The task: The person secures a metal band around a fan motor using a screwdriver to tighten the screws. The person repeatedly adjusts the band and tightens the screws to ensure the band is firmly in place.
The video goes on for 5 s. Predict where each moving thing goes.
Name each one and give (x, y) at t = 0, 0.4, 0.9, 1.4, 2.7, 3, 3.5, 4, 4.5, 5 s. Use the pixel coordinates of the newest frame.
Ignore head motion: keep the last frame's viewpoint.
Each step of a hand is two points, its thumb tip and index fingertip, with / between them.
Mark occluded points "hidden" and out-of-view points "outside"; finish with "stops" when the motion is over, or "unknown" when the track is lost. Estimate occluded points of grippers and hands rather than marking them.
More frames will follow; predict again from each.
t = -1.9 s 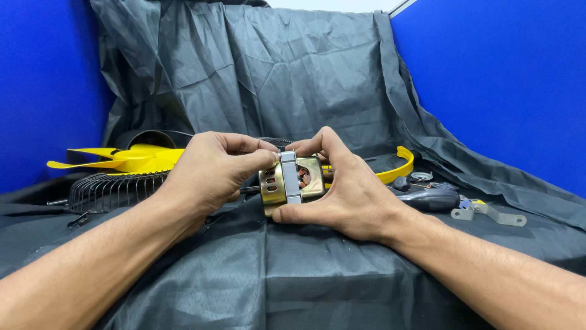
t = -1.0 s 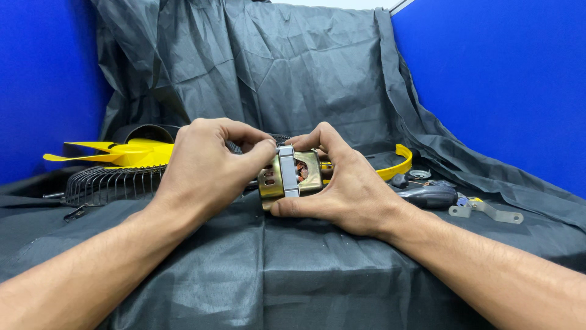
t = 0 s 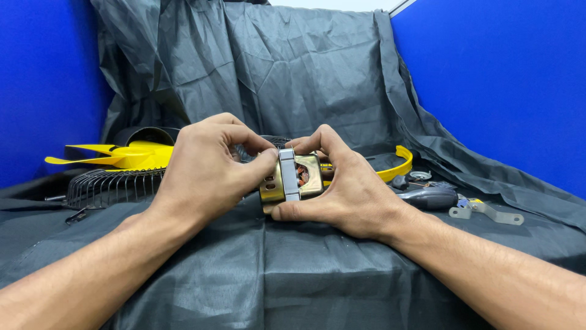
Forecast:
brass-colored fan motor: (290, 177) (289, 178) (292, 169) (285, 171) (256, 181) (258, 178) (259, 179) (264, 177) (260, 178) (258, 176)
long silver screw: hidden hidden hidden hidden hidden hidden hidden (313, 191) (319, 187) (339, 175)
left hand: (271, 152)/(267, 147) (267, 156)/(270, 154) (279, 195)/(278, 143) (266, 211)/(276, 144) (220, 138)/(213, 106) (180, 187)/(185, 185) (124, 212)/(162, 204) (164, 205)/(176, 192) (240, 188)/(211, 139) (264, 203)/(248, 133)
right hand: (277, 216)/(295, 158) (276, 218)/(296, 156) (282, 197)/(295, 153) (288, 206)/(290, 147) (276, 203)/(275, 145) (275, 207)/(277, 144) (278, 210)/(275, 136) (316, 220)/(318, 156) (334, 192)/(331, 181) (362, 184)/(351, 174)

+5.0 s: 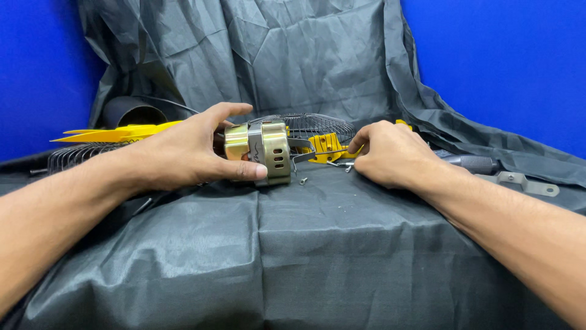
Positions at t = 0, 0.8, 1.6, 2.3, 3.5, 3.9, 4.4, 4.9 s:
brass-colored fan motor: (257, 154) (257, 154) (255, 155) (262, 154) (262, 156) (268, 154) (287, 157) (285, 156)
long silver screw: (341, 152) (305, 156) (281, 129) (274, 131) hidden hidden hidden hidden
left hand: (263, 179)/(246, 110) (259, 183)/(241, 106) (242, 182)/(246, 105) (263, 180)/(249, 105) (246, 184)/(233, 106) (249, 193)/(236, 104) (234, 191)/(231, 120) (239, 180)/(237, 129)
right hand: (364, 161)/(353, 151) (314, 164)/(319, 159) (292, 138)/(284, 124) (285, 136)/(278, 129) (294, 127)/(293, 98) (283, 185)/(285, 122) (297, 185)/(305, 127) (295, 183)/(303, 126)

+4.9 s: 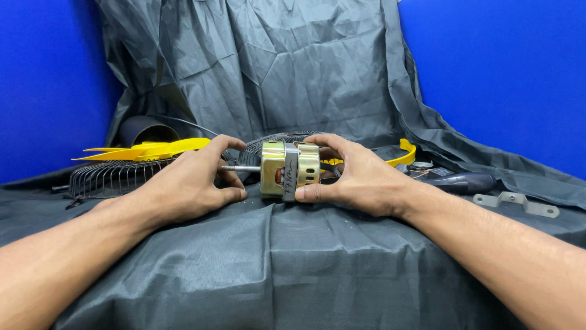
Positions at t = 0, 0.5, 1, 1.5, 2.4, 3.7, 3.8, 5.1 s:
small metal nut: hidden hidden hidden (255, 152) (256, 150) (270, 154) (271, 155) (266, 151)
left hand: (245, 195)/(245, 145) (236, 176)/(237, 142) (237, 148)/(237, 114) (249, 157)/(249, 126) (249, 154)/(248, 120) (258, 157)/(270, 91) (257, 156)/(271, 87) (261, 156)/(271, 109)
right hand: (299, 198)/(307, 143) (297, 200)/(304, 142) (296, 200)/(300, 142) (296, 200)/(300, 142) (294, 200)/(301, 141) (295, 168)/(291, 155) (296, 169)/(288, 153) (293, 168)/(284, 153)

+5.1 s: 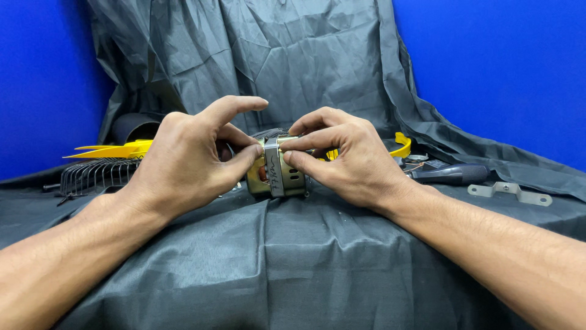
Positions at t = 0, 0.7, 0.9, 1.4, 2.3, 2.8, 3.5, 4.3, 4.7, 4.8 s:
left hand: (256, 150)/(265, 102) (250, 153)/(256, 99) (250, 154)/(255, 102) (253, 147)/(252, 103) (254, 146)/(249, 109) (254, 145)/(244, 105) (256, 144)/(237, 102) (253, 144)/(232, 112) stops

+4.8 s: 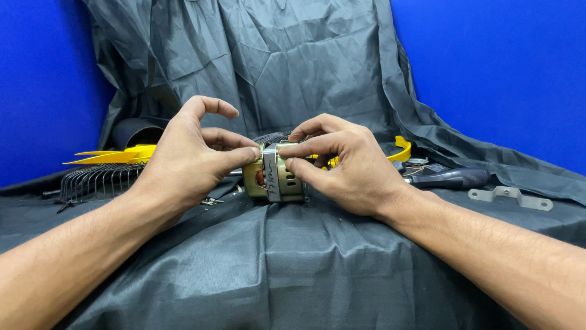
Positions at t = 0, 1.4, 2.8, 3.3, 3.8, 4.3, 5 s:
left hand: (252, 152)/(233, 114) (258, 148)/(238, 113) (258, 146)/(240, 120) (261, 143)/(245, 126) (251, 148)/(224, 127) (255, 145)/(220, 122) (256, 151)/(248, 106)

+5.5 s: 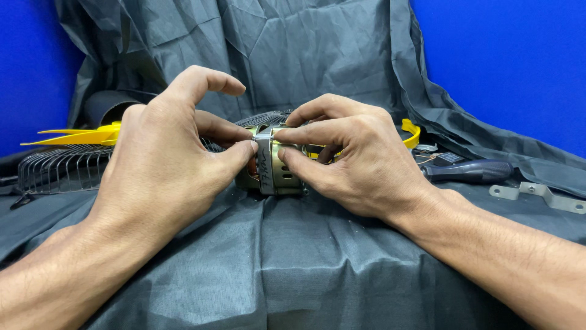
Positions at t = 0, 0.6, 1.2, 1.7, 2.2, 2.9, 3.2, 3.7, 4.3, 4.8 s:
left hand: (245, 144)/(234, 91) (244, 141)/(234, 89) (238, 142)/(225, 95) (246, 136)/(224, 92) (238, 132)/(218, 97) (245, 133)/(229, 100) (243, 134)/(232, 97) (244, 135)/(222, 95) (243, 133)/(220, 97) (247, 134)/(210, 104)

